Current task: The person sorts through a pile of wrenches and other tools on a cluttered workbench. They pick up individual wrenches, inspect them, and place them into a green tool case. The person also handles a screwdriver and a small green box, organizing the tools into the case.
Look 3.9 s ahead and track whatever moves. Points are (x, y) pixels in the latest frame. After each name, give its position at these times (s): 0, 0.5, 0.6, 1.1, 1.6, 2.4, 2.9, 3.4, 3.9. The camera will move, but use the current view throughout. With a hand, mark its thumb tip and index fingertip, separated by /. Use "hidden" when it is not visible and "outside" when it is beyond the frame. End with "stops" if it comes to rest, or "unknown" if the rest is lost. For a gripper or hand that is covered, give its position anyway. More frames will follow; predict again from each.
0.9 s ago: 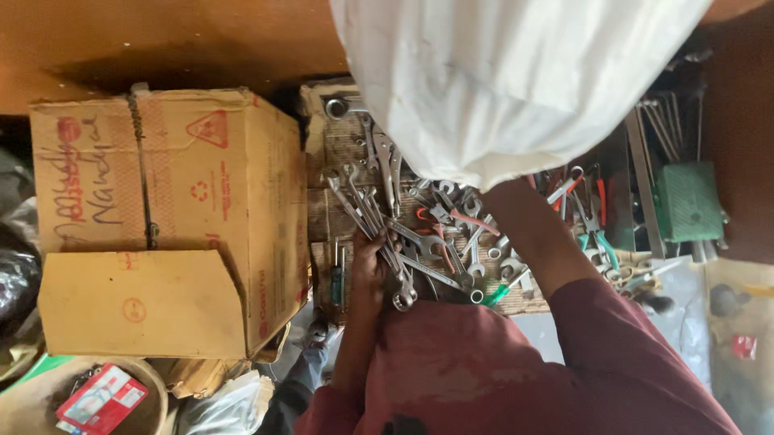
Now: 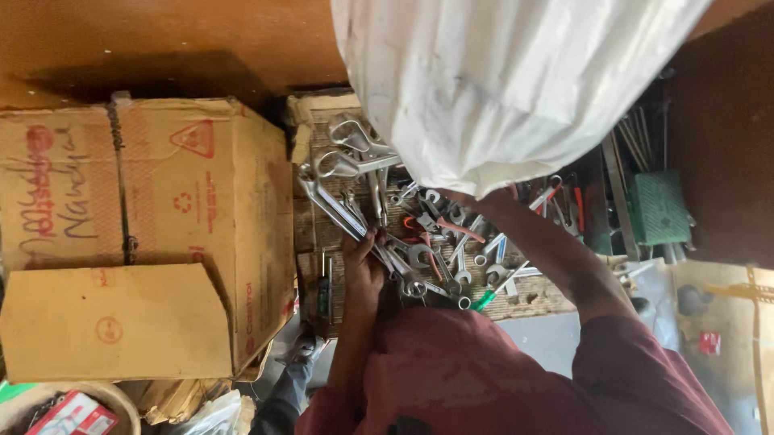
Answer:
bunch of large ring wrenches: (360, 232) (342, 220) (334, 236) (173, 298) (81, 276) (99, 238) (98, 243) (122, 241) (122, 241)
left hand: (371, 236)/(360, 217) (360, 231)/(346, 209) (351, 229)/(347, 212) (231, 272)/(244, 264) (118, 242)/(94, 225) (133, 240)/(84, 231) (123, 260)/(85, 239) (156, 254)/(105, 221) (221, 290)/(174, 272)
right hand: (427, 161)/(426, 150) (371, 231)/(356, 212) (363, 246)/(347, 233) (278, 348)/(240, 265) (408, 205)/(403, 178) (440, 209)/(446, 211) (487, 177)/(490, 166) (405, 172)/(403, 155) (394, 156)/(392, 132)

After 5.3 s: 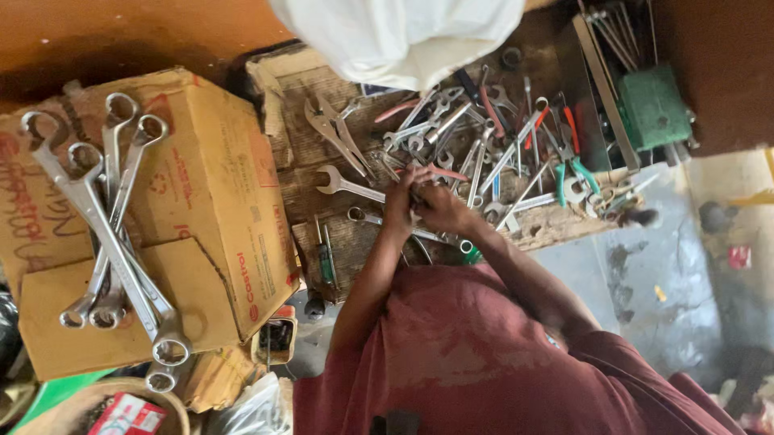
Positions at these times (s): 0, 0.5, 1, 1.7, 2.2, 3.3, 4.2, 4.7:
bunch of smaller ring wrenches: (409, 184) (382, 183) (397, 192) (384, 191) (393, 194) (400, 201) (126, 197) (135, 208)
long silver ring wrench: (509, 151) (509, 151) (509, 151) (510, 150) (505, 147) (420, 212) (148, 213) (153, 217)
left hand: (413, 164)/(426, 169) (381, 167)/(402, 181) (405, 173)/(410, 181) (399, 187)/(400, 187) (406, 185)/(409, 186) (405, 183)/(412, 190) (171, 197)/(100, 198) (166, 237)/(122, 222)
right hand: (422, 209)/(415, 208) (413, 215)/(413, 199) (474, 171)/(471, 153) (486, 171)/(490, 169) (493, 137)/(510, 126) (456, 194)/(447, 174) (436, 221)/(430, 205) (455, 202)/(460, 196)

